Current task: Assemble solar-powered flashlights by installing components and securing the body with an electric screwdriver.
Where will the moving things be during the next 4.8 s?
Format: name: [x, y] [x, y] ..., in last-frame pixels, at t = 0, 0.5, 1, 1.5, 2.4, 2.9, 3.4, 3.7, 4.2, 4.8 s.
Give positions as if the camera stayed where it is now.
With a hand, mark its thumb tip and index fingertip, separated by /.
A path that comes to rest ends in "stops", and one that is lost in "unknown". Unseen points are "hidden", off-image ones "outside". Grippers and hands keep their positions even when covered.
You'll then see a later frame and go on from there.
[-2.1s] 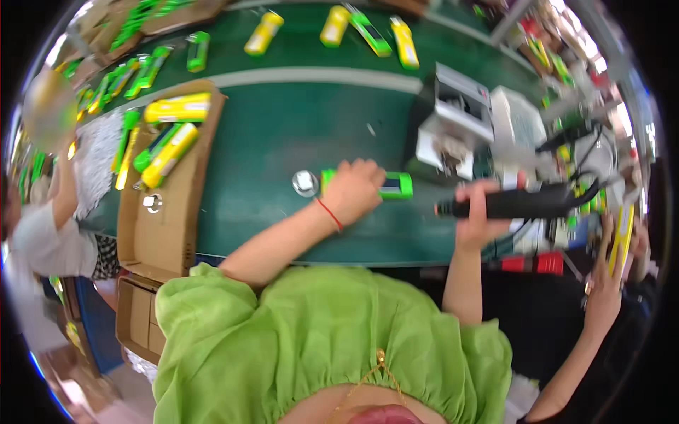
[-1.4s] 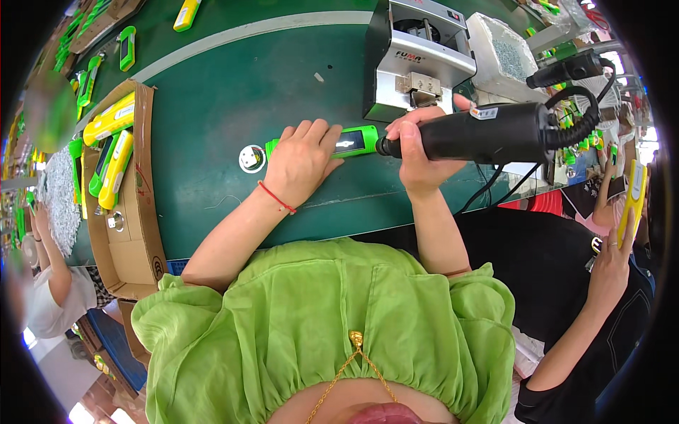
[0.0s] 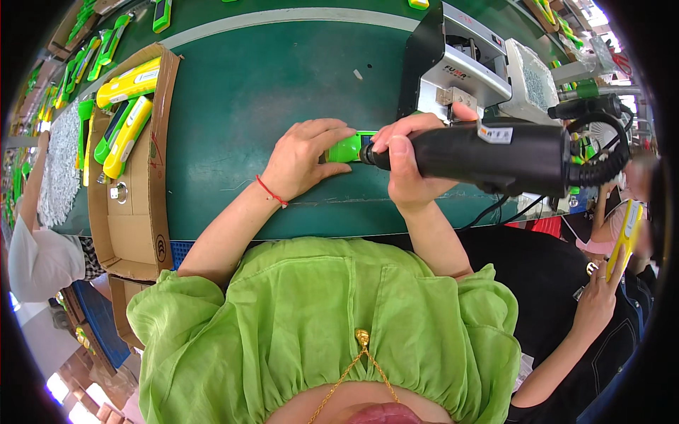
black electric screwdriver: [472, 156] [499, 164] [510, 170] [514, 187] [506, 172] [509, 166] [507, 191] [512, 191] [499, 170] [511, 166]
green and yellow solar flashlight: [359, 147] [359, 157] outside [500, 17] stops
pair of green and yellow flashlights: outside outside outside outside outside [114, 187] [131, 228] stops
pair of yellow and green flashlights: outside outside outside outside outside outside outside outside outside [120, 197]
left hand: [345, 166]/[352, 133] [341, 172]/[344, 138] [353, 4]/[342, 16] outside outside [106, 173]/[100, 185] outside outside [234, 7]/[213, 14] [115, 199]/[117, 208]
right hand: [394, 138]/[460, 98] [429, 151]/[486, 114] [468, 156]/[510, 142] [479, 168]/[484, 167] [462, 163]/[501, 143] [468, 156]/[508, 136] [486, 164]/[463, 173] [481, 125]/[459, 119] [459, 147]/[475, 141] [476, 156]/[506, 135]

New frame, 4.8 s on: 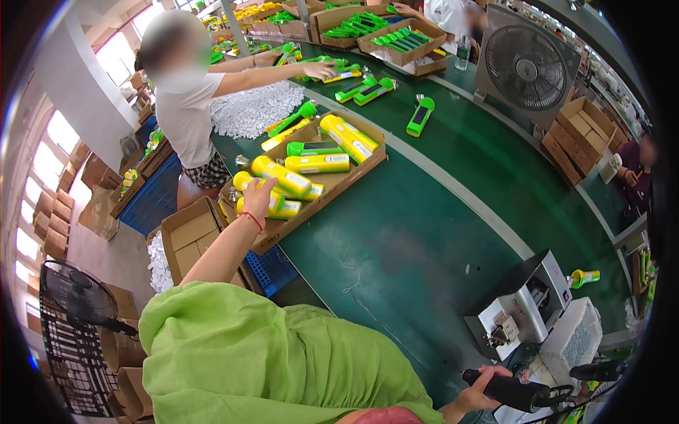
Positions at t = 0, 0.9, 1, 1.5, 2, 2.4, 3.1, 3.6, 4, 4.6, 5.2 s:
black electric screwdriver: [509, 390] [507, 398] [506, 401] [508, 394] [512, 387] [513, 387] [509, 397] [548, 397] [560, 366] [547, 362] [528, 366]
green and yellow solar flashlight: [420, 116] [420, 116] [429, 115] [433, 163] [420, 247] [417, 285] [429, 323] [441, 328] stops
left hand: [276, 179]/[266, 182] [416, 136]/[409, 116] [432, 136]/[421, 118] [434, 191]/[434, 186] [413, 285]/[432, 275] [415, 316]/[434, 306] [433, 360]/[443, 343] [438, 354]/[455, 337] stops
right hand: [492, 369]/[524, 368] [495, 372]/[530, 380] [493, 373]/[529, 381] [495, 371]/[530, 375] [499, 367]/[532, 369] [501, 370]/[525, 367] [494, 374]/[498, 376] [536, 360]/[575, 367] [543, 336]/[580, 338] [517, 339]/[554, 334] [493, 335]/[517, 342]

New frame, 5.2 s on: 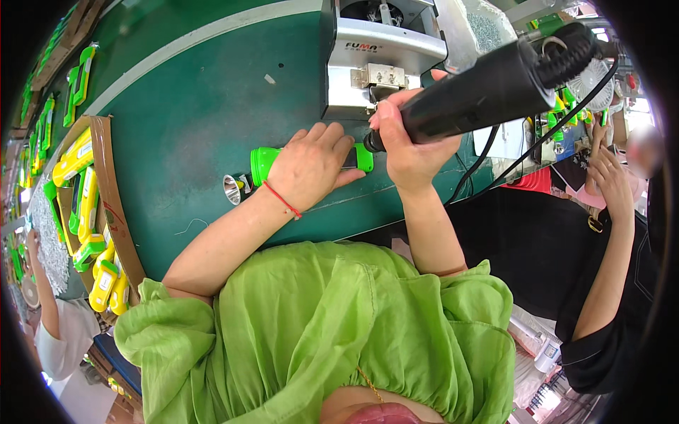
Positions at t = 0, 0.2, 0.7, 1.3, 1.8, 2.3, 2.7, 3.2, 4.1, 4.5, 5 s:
black electric screwdriver: [467, 101] [494, 124] [512, 75] [471, 80] [428, 77] [420, 78] [496, 113] [508, 77] [509, 141] [517, 165] [522, 169]
green and yellow solar flashlight: [312, 162] [313, 163] [327, 160] [339, 160] [337, 158] [337, 158] [329, 155] [320, 142] stops
left hand: [359, 177]/[348, 143] [359, 176]/[350, 144] [371, 173]/[358, 143] [308, 180]/[296, 148] [317, 176]/[301, 147] [315, 181]/[305, 144] [296, 175]/[293, 141] [294, 166]/[294, 131] [361, 170]/[357, 152] [361, 175]/[356, 165] [367, 175]/[363, 166]
right hand: [376, 110]/[417, 88] [435, 107]/[488, 75] [451, 53]/[504, 21] [386, 81]/[442, 23] [325, 99]/[378, 41] [309, 104]/[333, 94] [398, 101]/[473, 57] [447, 54]/[504, 21] [490, 126]/[538, 57] [488, 153]/[543, 83] [489, 157]/[538, 90]

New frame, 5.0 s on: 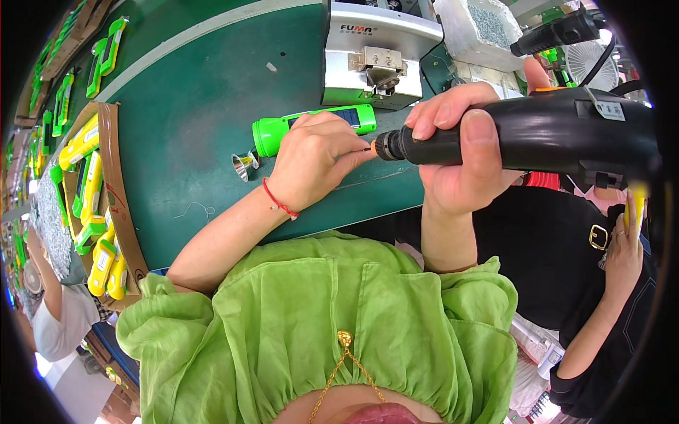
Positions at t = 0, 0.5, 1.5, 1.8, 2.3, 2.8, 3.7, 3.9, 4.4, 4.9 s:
black electric screwdriver: [520, 136] [509, 128] [473, 118] [487, 105] [496, 43] [479, 112] [460, 138] [458, 153] [450, 153] [468, 121]
green and yellow solar flashlight: [315, 126] [319, 127] [313, 132] [317, 131] [345, 127] [356, 125] [354, 130] [355, 128] [358, 126] [347, 134]
left hand: [365, 159]/[360, 150] [299, 156]/[297, 117] [275, 163]/[278, 125] [278, 160]/[280, 123] [308, 155]/[309, 115] [326, 152]/[331, 115] [326, 155]/[333, 116] [327, 156]/[332, 117] [330, 156]/[332, 118] [320, 156]/[316, 119]
right hand: [481, 119]/[531, 56] [432, 102]/[497, 70] [392, 108]/[452, 61] [418, 97]/[479, 57] [431, 26]/outside [394, 98]/[466, 47] [358, 126]/[428, 70] [354, 143]/[398, 78] [364, 153]/[382, 121] [403, 106]/[468, 54]

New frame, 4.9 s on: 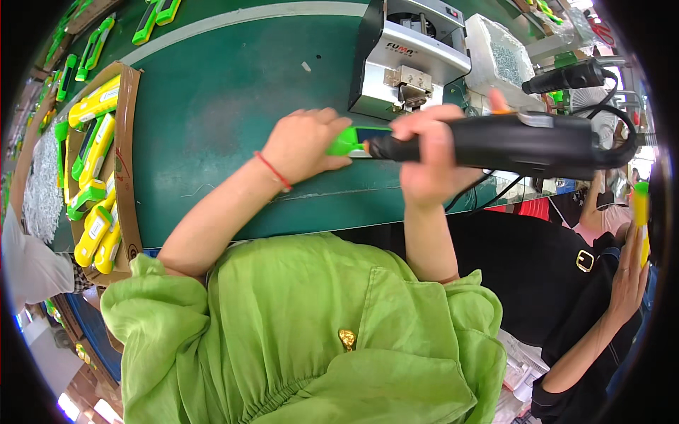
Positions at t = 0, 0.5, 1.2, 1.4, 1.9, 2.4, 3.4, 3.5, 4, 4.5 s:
black electric screwdriver: [488, 144] [497, 160] [500, 172] [502, 170] [497, 183] [488, 169] [475, 157] [481, 164] [522, 142] [529, 84]
green and yellow solar flashlight: [371, 141] [326, 135] [345, 148] [341, 152] [343, 174] [339, 156] outside stops
green and yellow solar flashlight: [169, 8] [169, 8] [169, 8] [169, 8] [169, 8] [169, 8] outside [200, 13] [286, 103] [341, 112]
left hand: [341, 158]/[345, 123] [291, 146]/[287, 115] [306, 159]/[316, 127] [306, 158]/[307, 131] [317, 189]/[324, 162] [321, 184]/[328, 141] [205, 14]/[194, 2] [204, 37]/[198, 23] [264, 163]/[301, 142] [353, 170]/[361, 132]
right hand: [439, 124]/[495, 91] [448, 150]/[499, 132] [448, 151]/[509, 113] [459, 151]/[514, 121] [456, 162]/[508, 132] [454, 153]/[505, 127] [425, 151]/[479, 118] [422, 154]/[478, 122] [467, 116]/[523, 92] [463, 55]/[492, 44]

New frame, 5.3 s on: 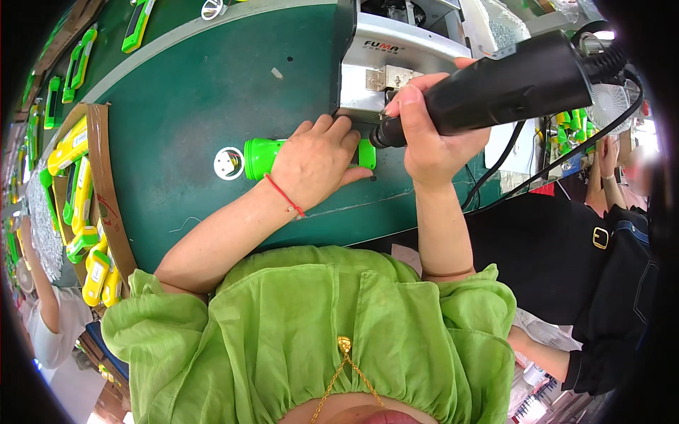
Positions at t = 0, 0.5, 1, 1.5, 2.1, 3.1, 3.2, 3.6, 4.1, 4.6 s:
black electric screwdriver: [488, 93] [483, 96] [548, 146] [524, 61] [478, 101] [433, 79] [435, 87] [546, 117] [517, 131] [518, 165]
green and yellow solar flashlight: [310, 157] [308, 157] [308, 157] [310, 154] [330, 159] [313, 159] [314, 160] [320, 143] stops
left hand: [363, 173]/[352, 138] [363, 173]/[352, 138] [361, 172]/[351, 140] [363, 172]/[351, 138] [307, 174]/[293, 139] [306, 178]/[301, 140] [303, 177]/[298, 141] [289, 159]/[283, 127] stops
right hand: [407, 90]/[456, 55] [397, 95]/[446, 61] [523, 104]/[568, 81] [474, 51]/[507, 7] [374, 92]/[452, 21] [306, 102]/[351, 56] [323, 105]/[382, 43] [522, 82]/[571, 62] [458, 105]/[513, 65] [454, 133]/[519, 105]

